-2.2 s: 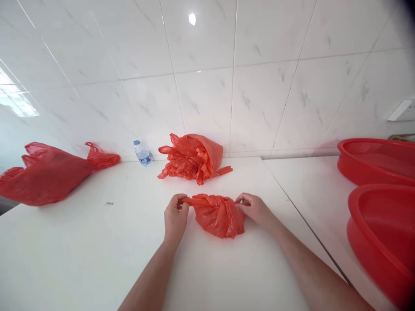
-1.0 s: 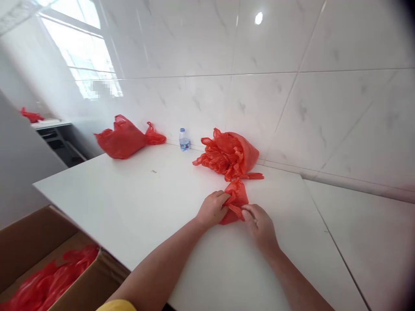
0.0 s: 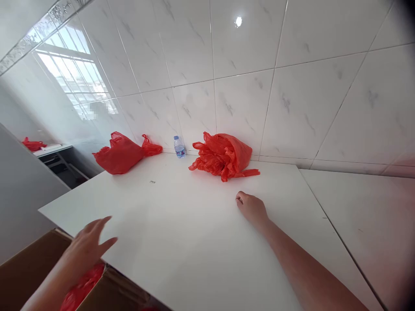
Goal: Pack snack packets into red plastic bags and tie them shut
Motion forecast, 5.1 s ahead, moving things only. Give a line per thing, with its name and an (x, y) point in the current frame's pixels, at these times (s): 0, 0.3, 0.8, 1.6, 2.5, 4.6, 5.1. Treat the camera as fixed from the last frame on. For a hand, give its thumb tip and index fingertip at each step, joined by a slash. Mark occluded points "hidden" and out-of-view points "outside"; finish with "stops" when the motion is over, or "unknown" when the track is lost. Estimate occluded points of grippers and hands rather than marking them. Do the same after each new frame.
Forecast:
red plastic bag with handles: hidden hidden hidden hidden (240, 169) hidden (236, 192)
bundle of red plastic bags: (222, 156) (222, 156) (222, 156) (222, 153) (222, 153) (213, 164) (215, 165)
right hand: (241, 200)/(239, 204) (238, 198)/(235, 196) (224, 179)/(226, 165) (224, 170)/(221, 171) (240, 174)/(239, 165) unknown

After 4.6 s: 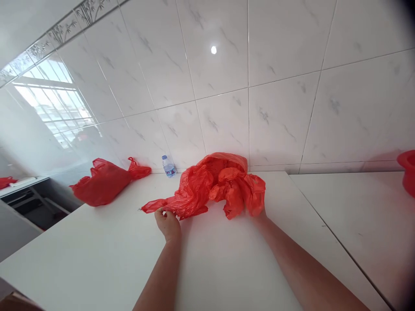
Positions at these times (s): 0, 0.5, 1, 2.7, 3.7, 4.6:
red plastic bag with handles: hidden (231, 213) (250, 201) (258, 208) (240, 209) (251, 212)
bundle of red plastic bags: (204, 181) (205, 185) (212, 180) stops
left hand: (170, 209)/(168, 207) (186, 205)/(177, 194) (220, 204)/(211, 189) (259, 230)/(255, 215) (216, 209)/(211, 202) (215, 208)/(213, 204)

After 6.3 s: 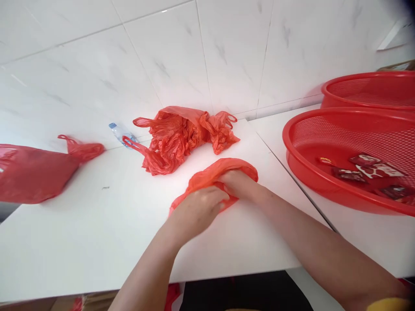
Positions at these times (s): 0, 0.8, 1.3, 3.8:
red plastic bag with handles: (213, 180) (216, 177) (217, 172) (210, 186)
handful of snack packets: (371, 173) (371, 173) (371, 173) (352, 168)
left hand: (212, 202)/(225, 200) (197, 183)/(197, 171) (204, 178)/(212, 177) unknown
right hand: (224, 182)/(214, 185) (225, 177)/(226, 162) (219, 186)/(216, 187) (366, 184)/(372, 177)

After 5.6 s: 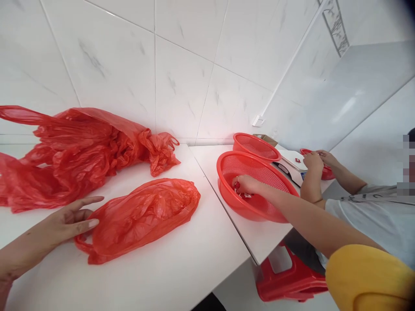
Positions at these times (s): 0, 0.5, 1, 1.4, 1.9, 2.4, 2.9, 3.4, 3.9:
red plastic bag with handles: (143, 217) (157, 211) (159, 212) (153, 210) (154, 210) (148, 210) (158, 209) (153, 211) (142, 172)
handful of snack packets: hidden hidden hidden (137, 224) (146, 219) (146, 219) (146, 219) (146, 219) hidden
red plastic colander basket: (256, 187) (256, 187) (256, 187) (256, 187) (256, 187) (266, 190) (253, 188) stops

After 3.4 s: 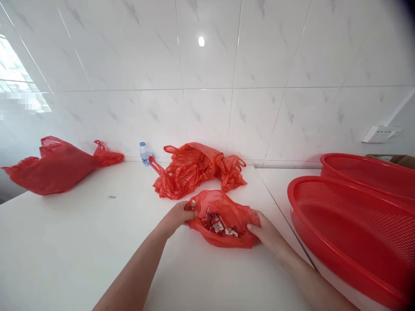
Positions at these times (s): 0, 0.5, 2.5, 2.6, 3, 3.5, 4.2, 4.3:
red plastic bag with handles: (222, 220) (214, 185) (208, 190) (210, 187) (214, 200) (218, 212) (227, 227) (227, 226)
left hand: (199, 212)/(199, 206) (194, 164)/(193, 162) (198, 172)/(191, 172) (209, 172)/(203, 172) (199, 180)/(197, 176) (198, 197)/(201, 197) (205, 205)/(208, 201) (204, 203)/(206, 202)
right hand: (250, 221)/(248, 209) (263, 194)/(264, 197) (264, 182)/(257, 183) (259, 189)/(247, 187) (262, 189)/(249, 185) (229, 212)/(227, 204) (241, 202)/(236, 200) (245, 200)/(238, 199)

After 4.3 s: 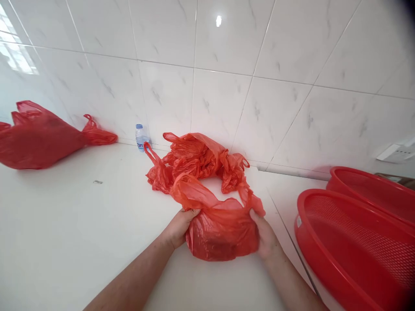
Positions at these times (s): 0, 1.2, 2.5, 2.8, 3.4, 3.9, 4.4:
red plastic bag with handles: (220, 228) (208, 239) (210, 236) (214, 235) (215, 240) stops
left hand: (202, 207)/(205, 204) (197, 204)/(193, 213) (199, 202)/(192, 213) (202, 203)/(197, 212) (218, 218)/(215, 211) (209, 206)/(216, 199) (208, 205)/(212, 205)
right hand: (249, 209)/(241, 205) (216, 205)/(208, 210) (220, 229)/(214, 204) (226, 205)/(229, 215) (210, 211)/(210, 218) (218, 210)/(215, 216) (218, 215)/(218, 214)

